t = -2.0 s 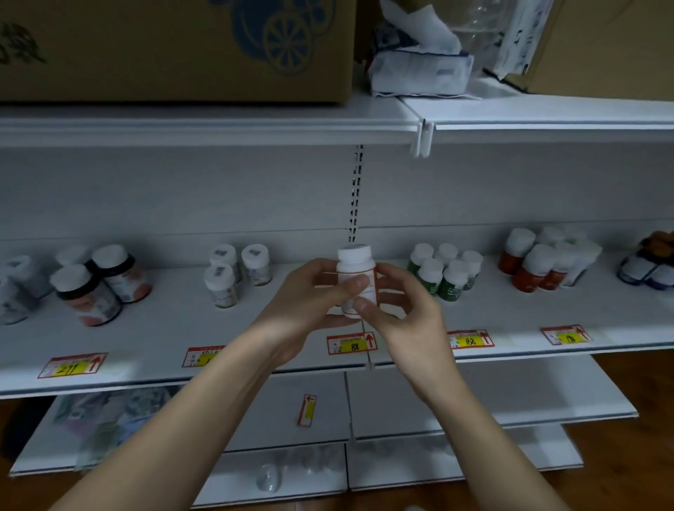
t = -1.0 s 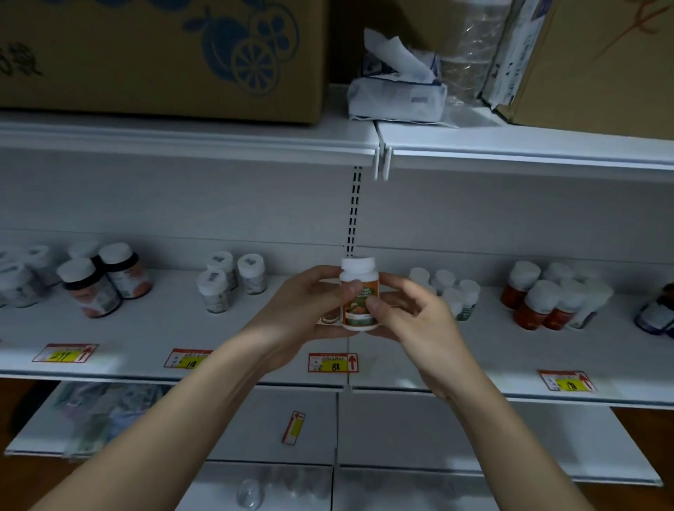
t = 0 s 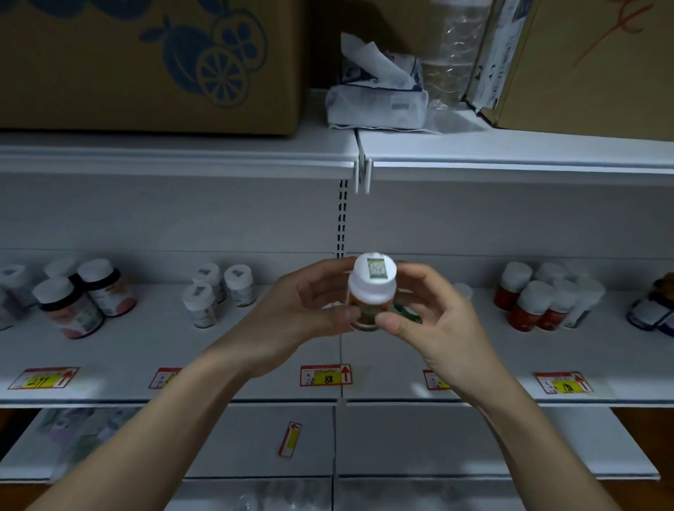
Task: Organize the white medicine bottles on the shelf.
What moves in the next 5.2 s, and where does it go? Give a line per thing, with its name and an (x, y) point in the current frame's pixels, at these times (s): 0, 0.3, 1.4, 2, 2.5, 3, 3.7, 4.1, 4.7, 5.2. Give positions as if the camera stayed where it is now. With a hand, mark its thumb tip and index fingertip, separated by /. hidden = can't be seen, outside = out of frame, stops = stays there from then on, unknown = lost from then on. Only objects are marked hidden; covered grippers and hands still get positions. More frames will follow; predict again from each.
white bottle with orange label: (372, 291) (355, 319) (349, 319) (313, 278) (316, 272) (324, 281) (322, 285) stops
white bottle with orange label: hidden hidden hidden (346, 287) (346, 287) (346, 287) (344, 285) (346, 269) (333, 313) (340, 325)
left hand: (356, 314)/(365, 266) (351, 284)/(366, 291) (345, 343)/(349, 291) (320, 277)/(314, 257) (323, 276)/(316, 260) (331, 284)/(329, 278) (339, 294)/(346, 283) (343, 266)/(345, 250) (325, 288)/(329, 286) (333, 298)/(325, 310)
right hand: (372, 320)/(382, 270) (369, 287)/(358, 292) (356, 344)/(363, 298) (369, 323)/(371, 311) (361, 344)/(372, 318) (361, 343)/(373, 318) (361, 342)/(373, 317) (362, 343)/(373, 318) (364, 316)/(351, 305) (355, 334)/(346, 315)

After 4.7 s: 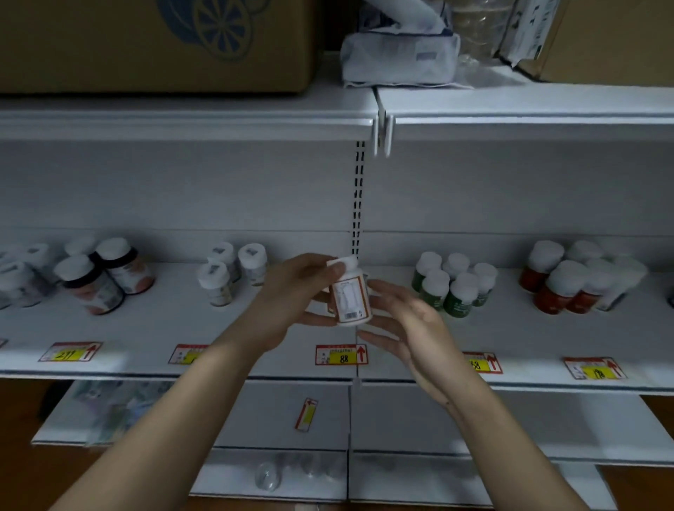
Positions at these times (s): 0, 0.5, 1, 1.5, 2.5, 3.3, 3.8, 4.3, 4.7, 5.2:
white bottle with orange label: (349, 291) (356, 304) (357, 295) (361, 286) (369, 286) (375, 285) (383, 282) (377, 275) (372, 266) (363, 287)
left hand: (340, 264)/(344, 264) (348, 276)/(340, 288) (354, 290)/(346, 283) (362, 284)/(361, 273) (370, 272)/(376, 276) (373, 324)/(374, 264) (369, 316)/(379, 249) (364, 234)/(370, 246) (365, 227)/(361, 286) (361, 252)/(362, 247)
right hand: (381, 295)/(367, 283) (371, 313)/(362, 293) (371, 310)/(359, 284) (368, 300)/(374, 272) (365, 312)/(384, 277) (378, 319)/(390, 270) (384, 319)/(403, 260) (404, 243)/(373, 243) (399, 219)/(376, 290) (382, 258)/(370, 235)

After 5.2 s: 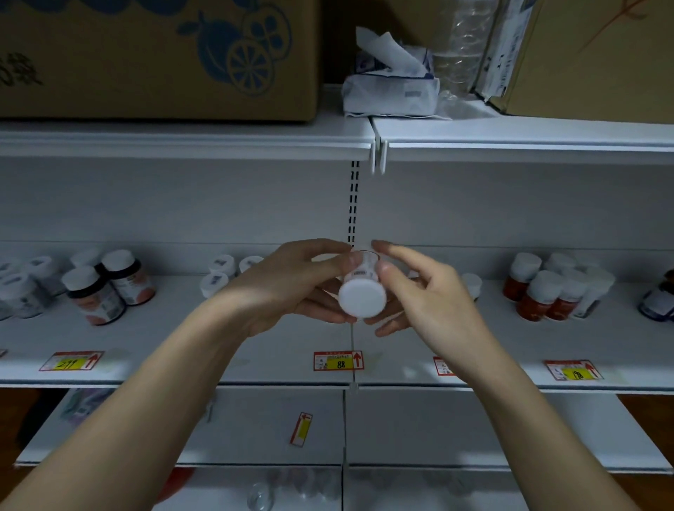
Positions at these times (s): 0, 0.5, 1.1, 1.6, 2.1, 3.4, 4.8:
white bottle with orange label: (362, 288) (358, 291) (353, 254) (359, 273) hidden hidden hidden
white bottle with orange label: hidden hidden (356, 301) (356, 301) (356, 301) (358, 303) (371, 283)
left hand: (360, 257)/(360, 254) (361, 289)/(366, 268) (359, 250)/(351, 231) (359, 281)/(364, 261) (368, 272)/(370, 265) (354, 285)/(352, 273) (365, 278)/(367, 276)
right hand: (379, 262)/(368, 242) (362, 313)/(364, 267) (370, 335)/(379, 312) (371, 335)/(380, 311) (371, 334)/(380, 310) (376, 317)/(362, 298) (379, 298)/(370, 275)

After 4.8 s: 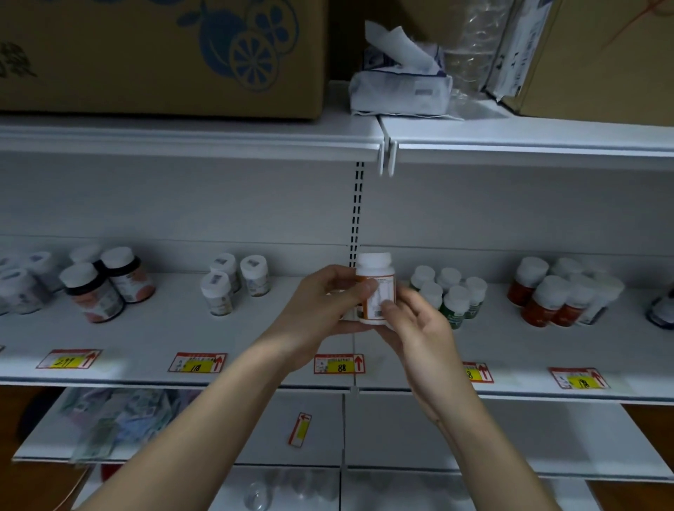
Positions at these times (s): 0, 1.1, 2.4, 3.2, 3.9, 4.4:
white bottle with orange label: (375, 288) (363, 303) (378, 278) (371, 265) (366, 315) (363, 292)
left hand: (369, 282)/(371, 280) (368, 301)/(371, 285) (365, 242)/(373, 264) (361, 273)/(362, 219) (373, 315)/(376, 291) (368, 291)/(365, 269)
right hand: (383, 303)/(374, 279) (365, 312)/(367, 281) (410, 243)/(373, 276) (387, 282)/(393, 236) (373, 336)/(376, 299) (379, 345)/(378, 334)

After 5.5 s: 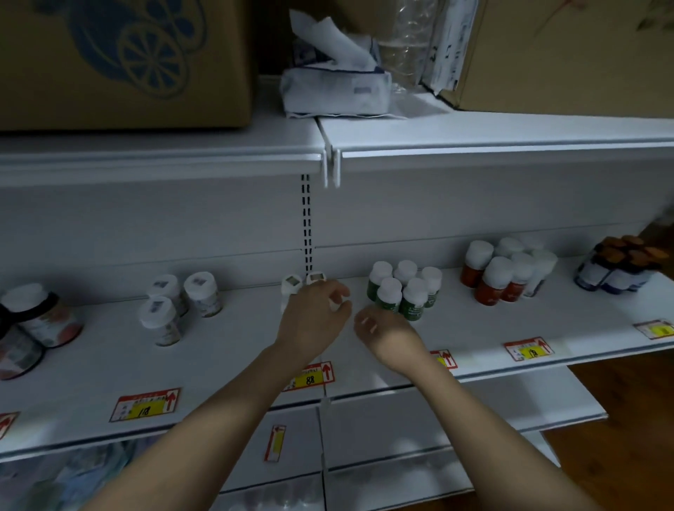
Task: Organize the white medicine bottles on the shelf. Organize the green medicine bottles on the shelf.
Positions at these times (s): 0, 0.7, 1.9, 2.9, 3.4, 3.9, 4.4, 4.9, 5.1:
green-label medicine bottle: (388, 296) (395, 296) (447, 316) (437, 297) (440, 294) (427, 293) (434, 292) (460, 280) (465, 275)
left hand: (347, 301)/(349, 294) (405, 299)/(391, 282) (450, 294)/(435, 305) (433, 282)/(421, 275) (432, 281)/(418, 272) (432, 280)/(419, 269) (440, 283)/(425, 269) (474, 306)/(456, 262) (477, 303)/(461, 257)
right hand: (359, 326)/(357, 326) (445, 329)/(446, 321) (462, 318)/(444, 298) (459, 312)/(436, 292) (468, 302)/(438, 292) (441, 308)/(439, 290) (451, 306)/(442, 290) (459, 309)/(467, 265) (465, 304)/(479, 261)

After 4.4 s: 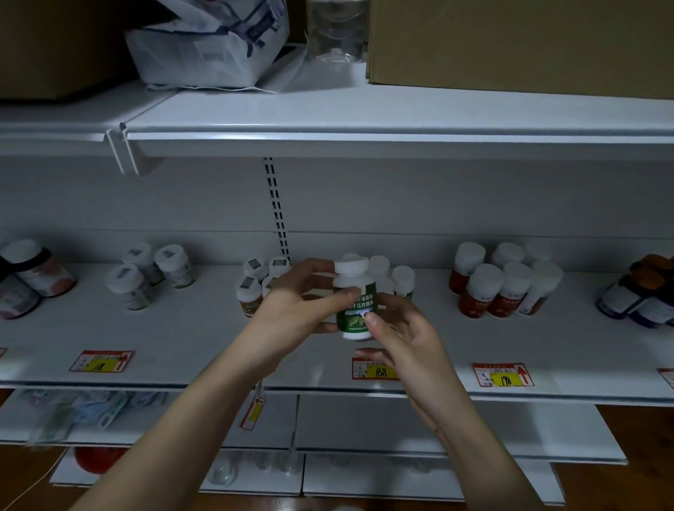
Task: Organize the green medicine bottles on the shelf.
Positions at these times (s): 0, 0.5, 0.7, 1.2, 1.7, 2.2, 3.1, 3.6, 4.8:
green-label medicine bottle: (355, 298) (369, 290) (371, 286) (369, 276) (372, 286) (363, 270) (344, 304) (350, 299) (352, 298)
green-label medicine bottle: (353, 266) (353, 266) (353, 266) (353, 266) (353, 266) (353, 266) (353, 266) (353, 266) (347, 248)
left hand: (355, 290)/(349, 272) (363, 325)/(360, 270) (365, 322)/(364, 265) (356, 283)/(354, 225) (354, 253)/(361, 279) (354, 290)/(350, 236) (353, 317)/(342, 286) (358, 311)/(347, 288) (346, 239)/(336, 230)
right hand: (369, 317)/(367, 297) (374, 323)/(381, 274) (377, 318)/(388, 272) (388, 291)/(390, 240) (401, 247)/(371, 292) (370, 289)/(378, 235) (394, 326)/(397, 312) (392, 332)/(414, 306) (396, 330)/(412, 307)

